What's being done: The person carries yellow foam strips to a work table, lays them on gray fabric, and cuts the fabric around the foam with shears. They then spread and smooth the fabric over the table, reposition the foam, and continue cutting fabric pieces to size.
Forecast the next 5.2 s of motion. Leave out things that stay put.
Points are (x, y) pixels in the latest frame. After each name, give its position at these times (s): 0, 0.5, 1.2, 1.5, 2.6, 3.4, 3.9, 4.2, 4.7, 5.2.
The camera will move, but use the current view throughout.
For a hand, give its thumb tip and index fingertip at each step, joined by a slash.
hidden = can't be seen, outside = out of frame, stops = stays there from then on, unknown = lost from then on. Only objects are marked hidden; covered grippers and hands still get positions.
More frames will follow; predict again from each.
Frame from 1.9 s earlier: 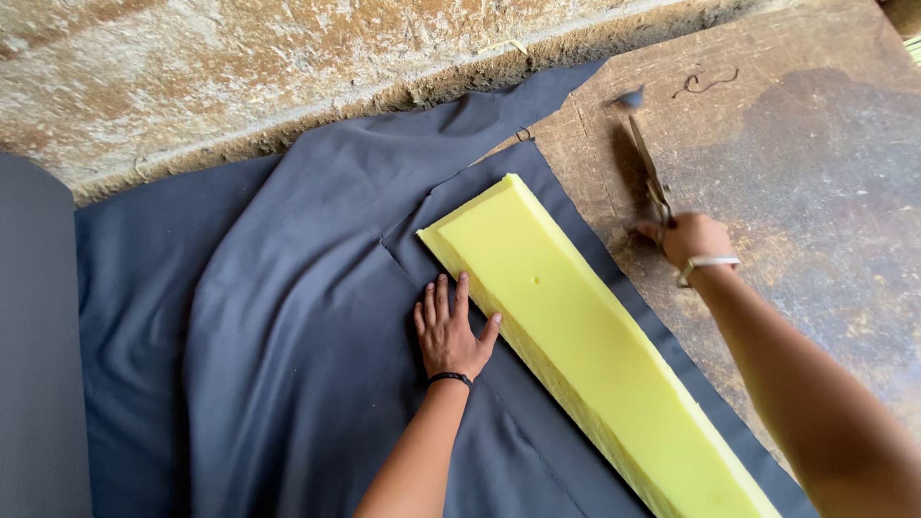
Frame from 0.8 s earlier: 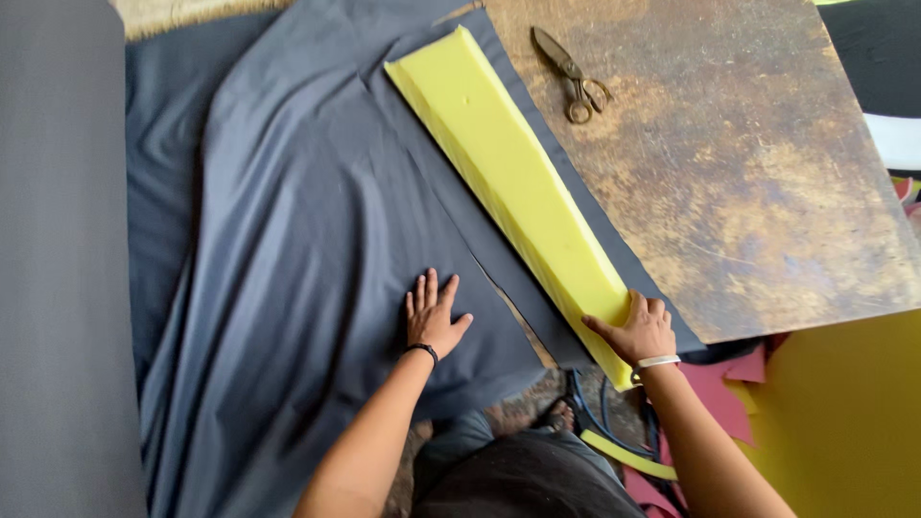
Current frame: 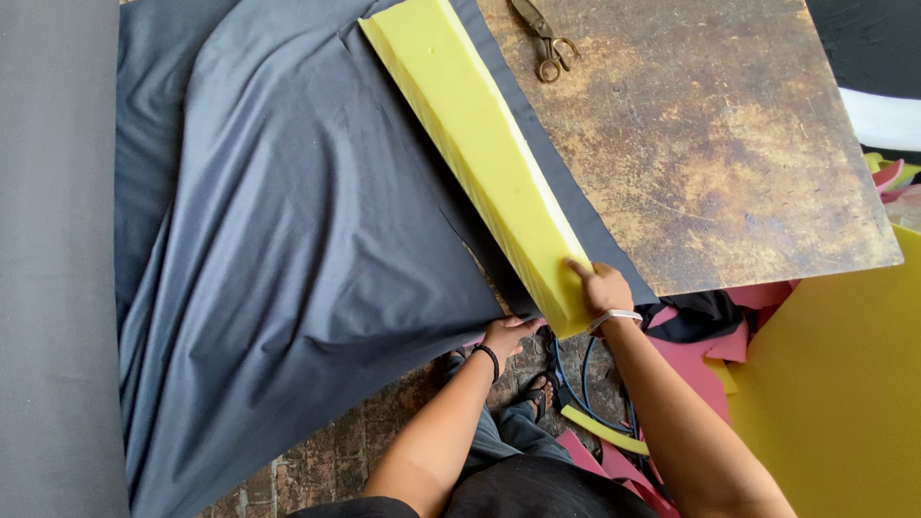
yellow foam strip: (482, 158) (652, 235) (565, 287) (588, 334) hidden hidden hidden hidden hidden hidden
cut gray fabric piece: (558, 180) (469, 109) (495, 118) (491, 142) (550, 222) (541, 251) (510, 237) (507, 217) (502, 200) (516, 178)
left hand: (545, 317)/(535, 315) (509, 158)/(516, 162) (553, 212)/(562, 213) (563, 263)/(575, 253) (437, 142)/(439, 141) (375, 91)/(378, 92) (452, 243)/(452, 245) (449, 239)/(449, 244) (490, 302)/(491, 302) (387, 310)/(390, 310)
right hand: (572, 263)/(582, 279) (741, 356)/(744, 369) (614, 286)/(625, 283) (617, 236)/(595, 221) (667, 371)/(678, 353) (666, 434)/(716, 438) (657, 439)/(717, 447) (634, 413)/(672, 409) (636, 333)/(662, 328) (609, 252)/(628, 270)

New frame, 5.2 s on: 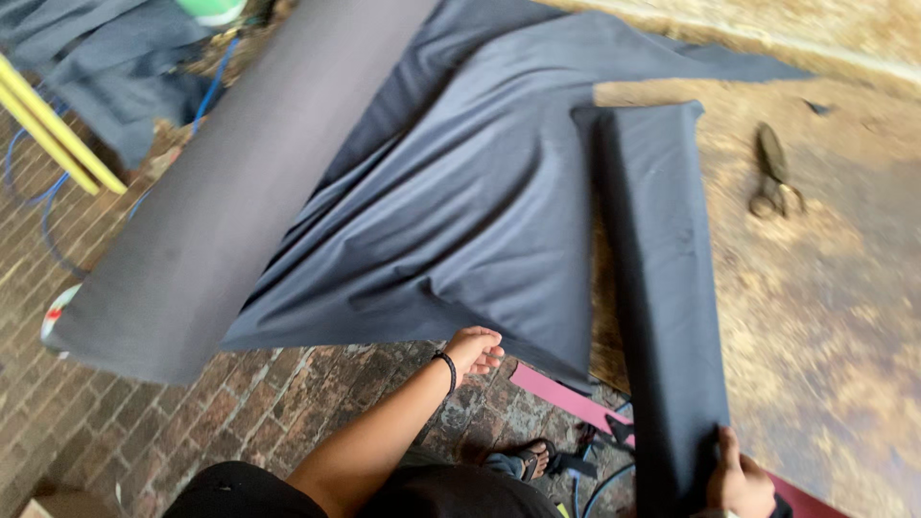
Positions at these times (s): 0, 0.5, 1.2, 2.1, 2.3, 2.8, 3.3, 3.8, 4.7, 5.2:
cut gray fabric piece: (666, 302) (483, 192) (117, 123) outside outside outside outside outside hidden hidden
left hand: (499, 336)/(500, 337) (420, 370)/(431, 326) (124, 233)/(115, 220) outside outside outside outside outside outside outside
right hand: (726, 429)/(731, 458) (543, 313)/(539, 344) (176, 206)/(227, 215) outside/(28, 138) outside/(28, 103) outside outside outside/(42, 4) outside outside

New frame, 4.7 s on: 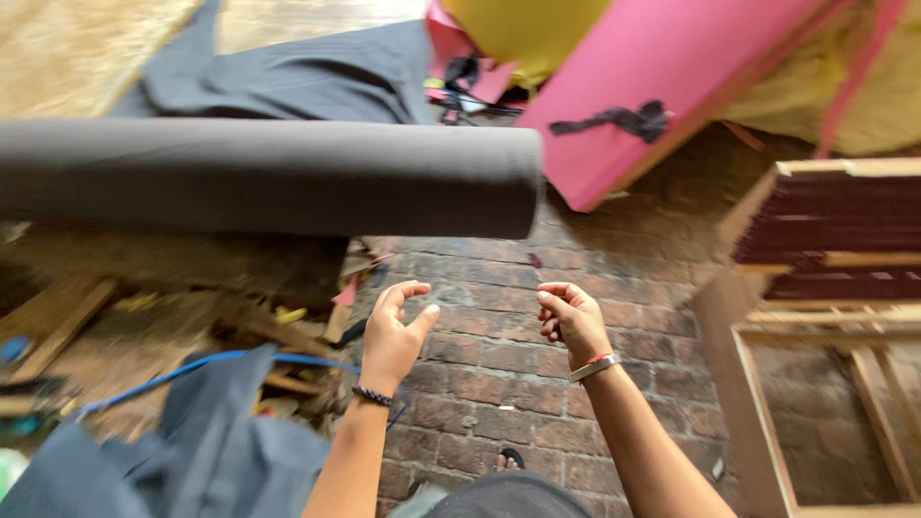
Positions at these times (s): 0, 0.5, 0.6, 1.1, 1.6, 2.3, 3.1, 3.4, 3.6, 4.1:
large gray fabric sheet: (295, 79) (295, 79) (295, 79) (295, 79) (295, 79) (295, 79) (295, 79) (295, 79) (281, 90) (265, 141)
left hand: (433, 309)/(425, 290) (583, 223)/(583, 212) (595, 207)/(595, 198) (638, 160)/(640, 156) (647, 117)/(644, 118) (493, 74)/(490, 74) (398, 41)/(396, 47) (387, 53)/(376, 64) (359, 65)/(340, 80) (328, 92)/(310, 98)
right hand: (542, 294)/(541, 291) (648, 262)/(647, 262) (662, 244)/(661, 245) (709, 198)/(708, 201) (735, 133)/(733, 135) (580, 65)/(578, 67) (440, 6)/(439, 10) (395, 1)/(394, 6) (375, 11)/(373, 16) (322, 16)/(314, 14)

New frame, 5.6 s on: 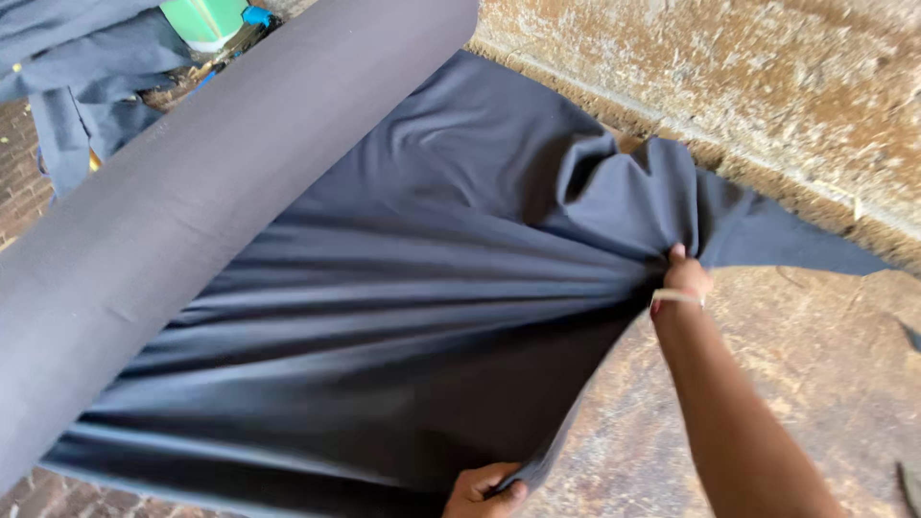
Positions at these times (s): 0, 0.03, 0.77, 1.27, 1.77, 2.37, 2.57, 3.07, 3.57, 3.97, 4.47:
large gray fabric sheet: (417, 288) (413, 289) (496, 351) (671, 486) (584, 346) (584, 346) (584, 346) (584, 346) (584, 346) (385, 362) (356, 322)
gray fabric roll: (202, 187) (202, 187) (202, 187) (202, 187) (331, 330) (279, 275) (240, 255) (220, 237) (200, 256) (204, 241) (204, 241)
left hand: (519, 485)/(529, 475) (520, 487)/(528, 478) outside outside (406, 451)/(377, 382) (268, 214)/(221, 172) (241, 205)/(195, 170) (194, 194)/(163, 166) (194, 299)/(186, 273) (163, 437)/(165, 442) (144, 389)/(192, 388)
right hand: (678, 240)/(679, 257) (682, 245)/(682, 264) (900, 314)/(856, 330) outside (825, 446)/(860, 428) (426, 420)/(448, 378) (446, 449)/(468, 407) (461, 473)/(488, 440) (410, 474)/(437, 434) (304, 444)/(333, 409) (303, 408)/(291, 348)

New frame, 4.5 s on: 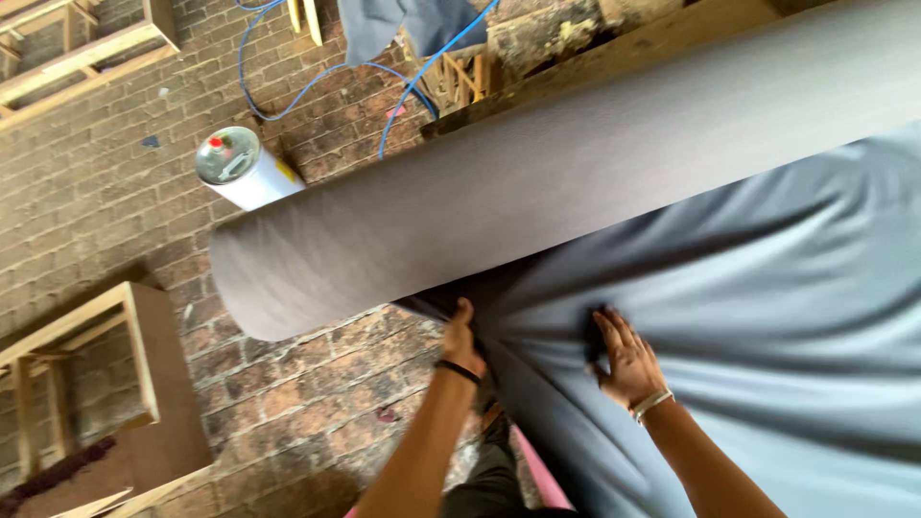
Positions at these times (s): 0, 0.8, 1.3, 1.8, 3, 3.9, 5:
large gray fabric sheet: (705, 317) (784, 325) (752, 331) (725, 342) (675, 379) outside (736, 492)
gray fabric roll: (554, 173) (568, 197) (542, 225) (521, 208) (490, 149) (669, 114) (669, 114)
left hand: (468, 291)/(481, 299) (289, 378)/(228, 372) (240, 270)/(250, 263) (246, 275)/(222, 271) (247, 162)/(229, 142) outside/(707, 498) (682, 411)/(688, 352)
right hand: (595, 362)/(601, 306) (750, 271)/(741, 274) outside outside outside outside outside

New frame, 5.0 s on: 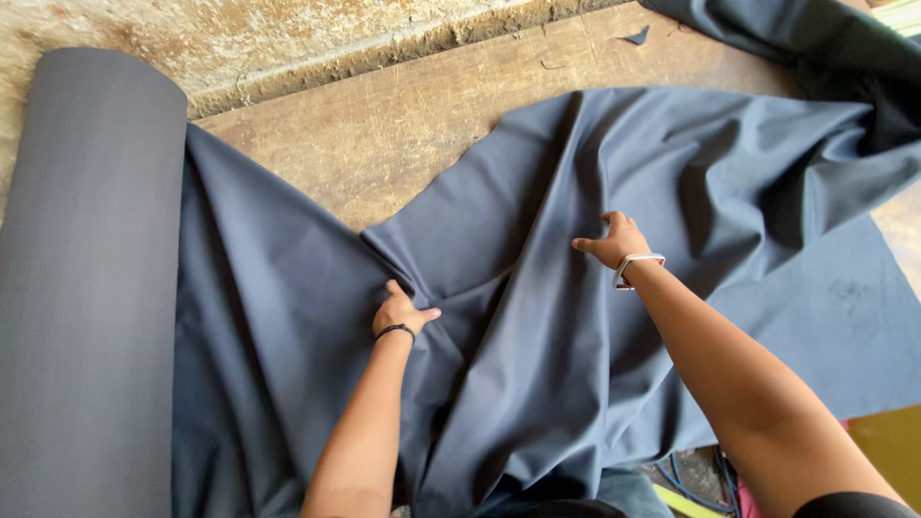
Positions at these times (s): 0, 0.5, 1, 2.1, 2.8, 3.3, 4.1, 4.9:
large gray fabric sheet: (504, 295) (483, 293) (432, 240) (412, 296) (461, 315) (481, 292) (459, 289) (482, 251)
left hand: (436, 313)/(394, 289) (296, 225)/(274, 226) (227, 130)/(154, 98) (327, 367)/(322, 367) (357, 331)/(325, 301) (327, 212)/(320, 181) (331, 215)/(315, 210) (276, 88)/(244, 61)
right hand: (575, 244)/(607, 215) (546, 147)/(563, 143) (465, 22)/outside (538, 331)/(522, 290) (622, 366)/(628, 337) (645, 184)/(676, 121) (650, 230)/(659, 215) (620, 42)/outside

